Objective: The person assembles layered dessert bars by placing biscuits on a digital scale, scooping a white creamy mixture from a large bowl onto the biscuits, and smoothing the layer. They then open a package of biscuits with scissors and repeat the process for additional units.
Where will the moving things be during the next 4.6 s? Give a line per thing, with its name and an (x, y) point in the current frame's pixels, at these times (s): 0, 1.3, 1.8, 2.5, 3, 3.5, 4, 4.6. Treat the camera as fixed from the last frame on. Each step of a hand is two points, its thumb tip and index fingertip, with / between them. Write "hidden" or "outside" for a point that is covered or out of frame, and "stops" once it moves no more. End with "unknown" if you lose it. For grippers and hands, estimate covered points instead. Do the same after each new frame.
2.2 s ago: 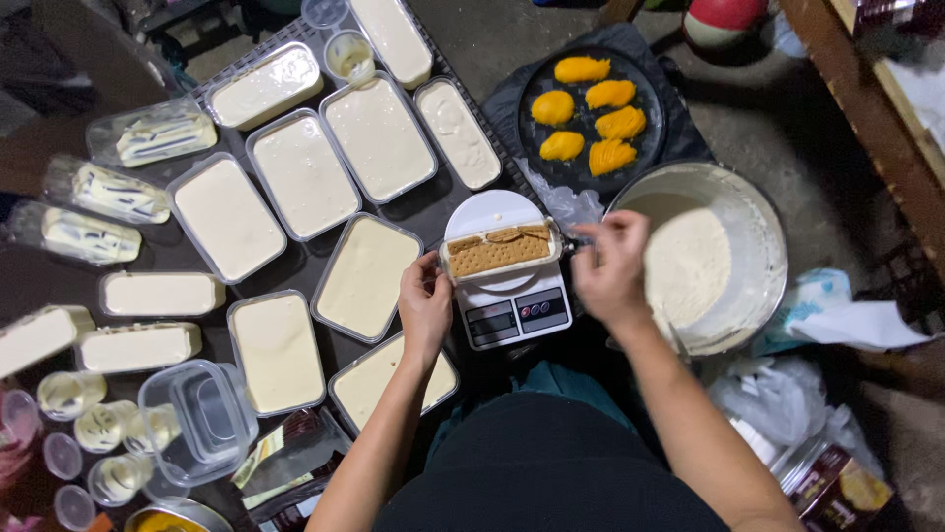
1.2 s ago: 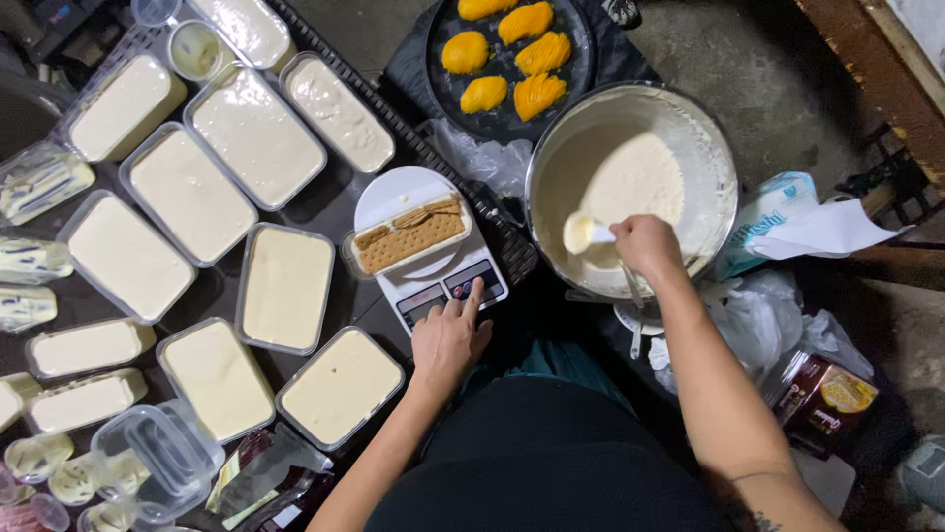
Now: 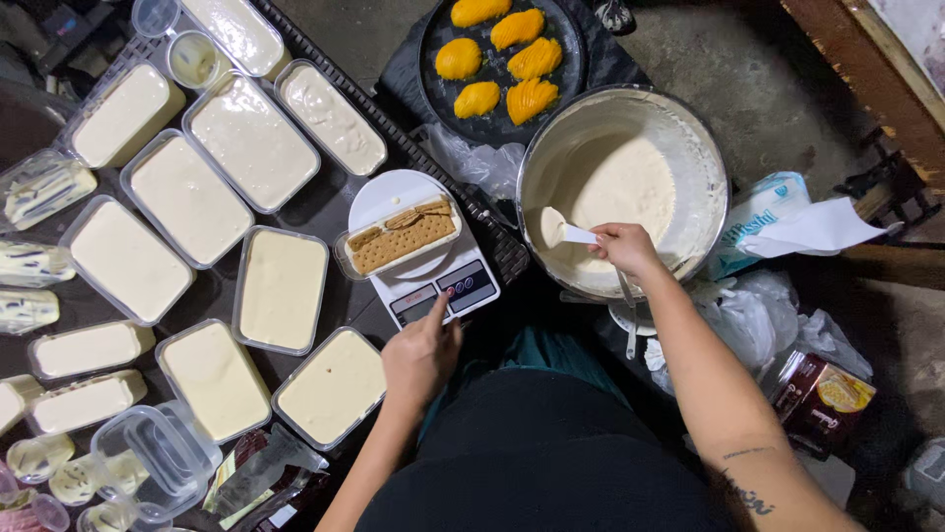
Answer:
white measuring scoop: (557, 228) (570, 232) (576, 254) (571, 223) (581, 213) (589, 198) (586, 216) (465, 230)
left hand: (458, 324)/(445, 294) (398, 345)/(388, 326) (389, 349)/(378, 331) (391, 339)/(385, 315) (384, 341)/(382, 317) (395, 335)/(396, 315) (356, 318)/(350, 307) (347, 289)/(344, 275)
right hand: (597, 238)/(588, 235) (623, 248)/(611, 244) (625, 229)/(612, 233) (621, 252)/(610, 244) (630, 252)/(617, 245) (634, 253)/(624, 243) (622, 269)/(613, 260) (532, 309)/(521, 290)

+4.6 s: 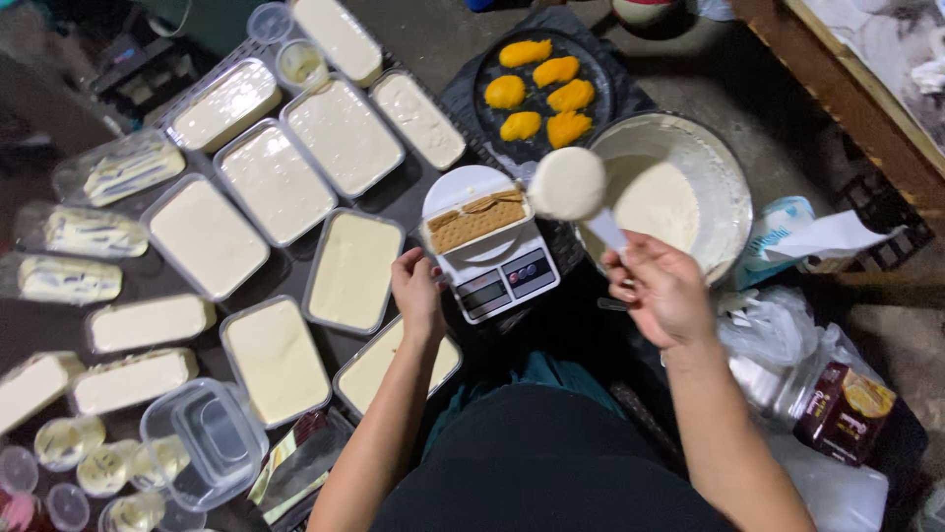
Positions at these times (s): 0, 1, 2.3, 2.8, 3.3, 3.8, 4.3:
white measuring scoop: (570, 185) (460, 210) (450, 219) (446, 216) (448, 216) (452, 225) (480, 220)
left hand: (426, 260)/(420, 250) (422, 271)/(408, 260) stops
right hand: (630, 252)/(617, 238) (506, 252)/(509, 239) (505, 262)/(496, 248) (506, 262)/(498, 249) (510, 258)/(502, 245) (516, 255)/(505, 243) (545, 247)/(533, 237)

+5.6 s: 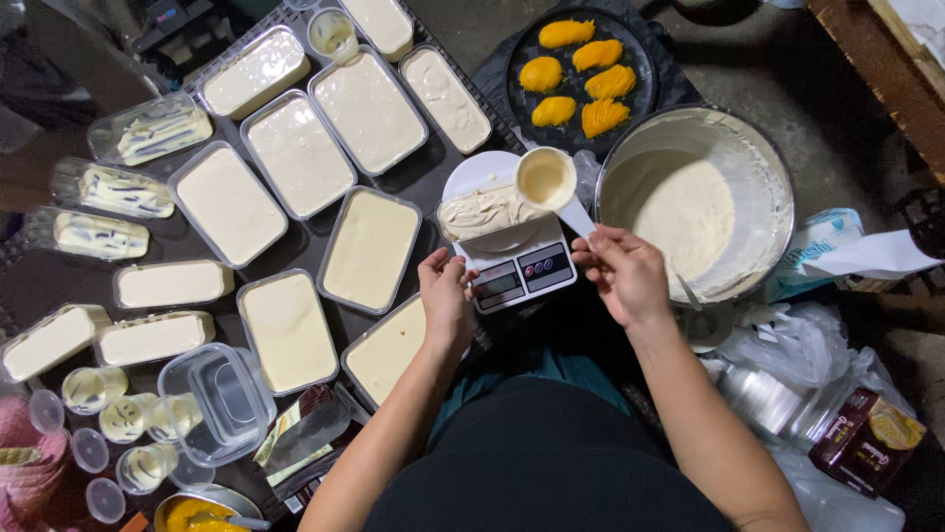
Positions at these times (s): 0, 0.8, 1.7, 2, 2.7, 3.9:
white measuring scoop: (546, 180) (520, 195) (554, 171) (549, 162) (641, 249) (658, 255)
left hand: (459, 259)/(447, 250) (445, 261)/(433, 251) (473, 265)/(461, 256) (454, 252)/(441, 244) (426, 256)/(419, 242) (406, 218)/(413, 206)
right hand: (596, 234)/(588, 229) (593, 245)/(581, 231) (601, 223)/(598, 213) (612, 217)/(602, 217) (654, 263)/(654, 266) (573, 204)/(578, 155)

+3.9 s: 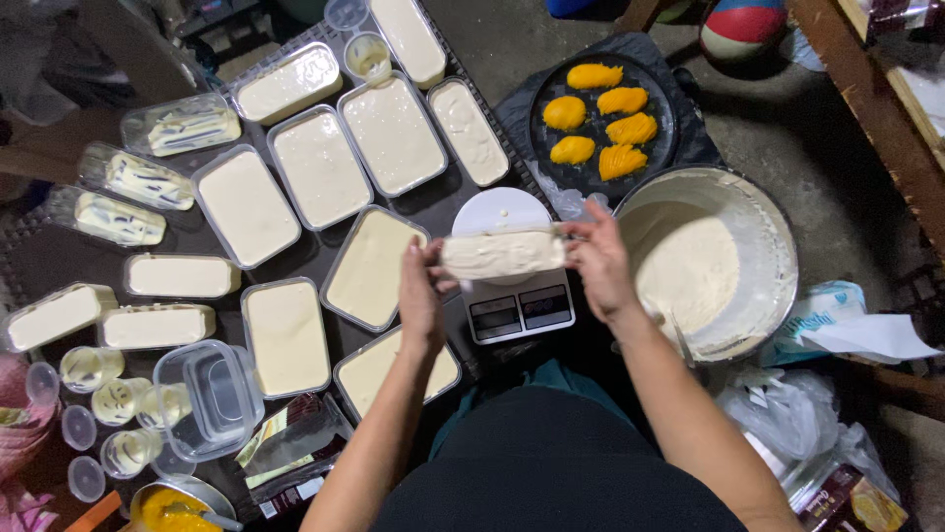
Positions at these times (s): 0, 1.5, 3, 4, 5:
narrow clear tub with biscuit and cream layers: (502, 254) (492, 274) (42, 283) stops
narrow clear tub smeared with cream: (106, 217) (106, 217) (106, 217) (110, 263) (439, 290)
left hand: (409, 247)/(418, 233) (416, 310)/(389, 270) outside/(3, 389) (69, 425)/(69, 405) (343, 349)/(348, 327)
right hand: (574, 250)/(585, 204) (564, 262)/(565, 205) (22, 332)/outside (41, 280)/(15, 238) (384, 326)/(342, 272)

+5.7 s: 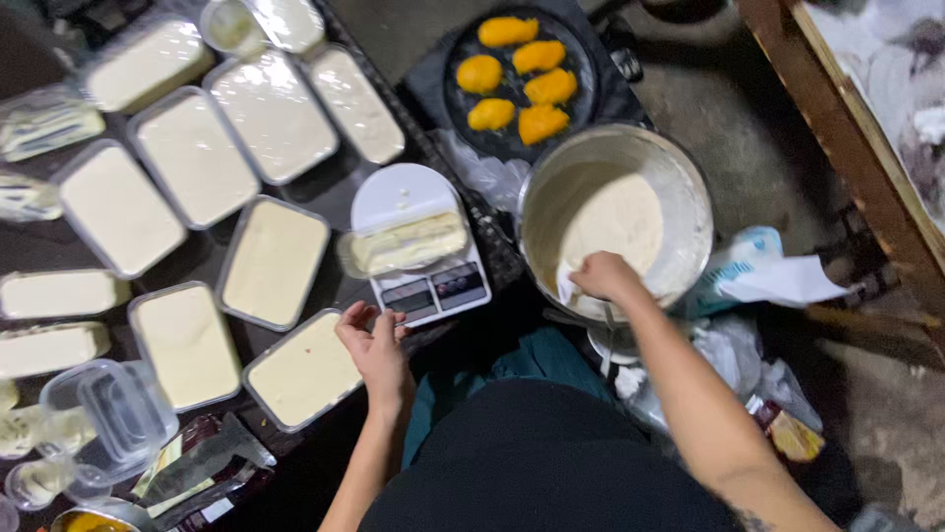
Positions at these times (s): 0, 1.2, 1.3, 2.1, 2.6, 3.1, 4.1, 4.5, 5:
white measuring scoop: (569, 281) (546, 260) (550, 255) (593, 223) (455, 258) (341, 269) (382, 256) (385, 258) (412, 240)
left hand: (387, 313)/(364, 305) (392, 321)/(374, 298) (392, 321)/(376, 299) (359, 319)/(347, 302) (341, 288)/(339, 279) (329, 297)/(329, 287) (335, 295)/(336, 282) (342, 298)/(353, 281) (342, 285)/(354, 270)
right hand: (572, 280)/(586, 277) (574, 276)/(573, 272) (581, 267)/(580, 263) (602, 279)/(597, 279) (481, 321)/(489, 320) (381, 326)/(399, 328) (421, 315)/(429, 318) (428, 303)/(432, 304) (471, 293)/(465, 300)

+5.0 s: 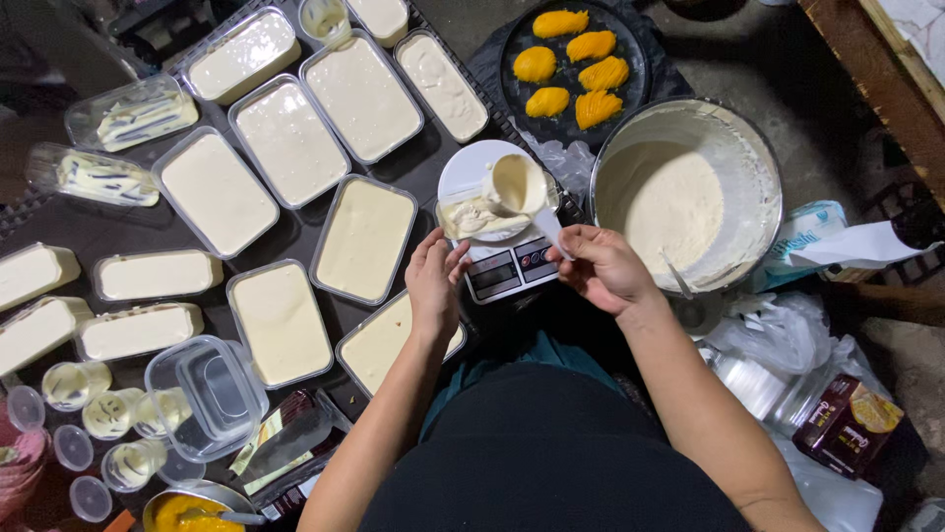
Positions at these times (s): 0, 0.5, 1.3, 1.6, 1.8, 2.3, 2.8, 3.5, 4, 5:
white measuring scoop: (515, 185) (644, 192) (622, 240) (616, 238) (624, 256) (631, 262) (631, 262) (631, 262) hidden hidden
maroon graham biscuit package: (848, 426) (848, 426) (848, 426) (848, 426) (848, 426) (848, 426) (851, 380) (836, 376) (711, 325) (719, 333)
left hand: (439, 241)/(444, 230) (477, 283)/(472, 262) (553, 309)/(539, 255) (571, 318)/(556, 274) (584, 313)/(569, 282) (718, 331)/(707, 302) (833, 408)/(821, 396) (795, 387)/(779, 356) (694, 325)/(685, 302) (707, 315)/(707, 320)
right hand: (570, 234)/(564, 242) (662, 238)/(657, 242) (608, 254)/(619, 258) (614, 252)/(617, 252) (626, 251)/(633, 261) (753, 325)/(773, 322) (801, 391)/(886, 386) (805, 438)/(914, 412) (727, 378)/(716, 373) (712, 359)/(716, 363)

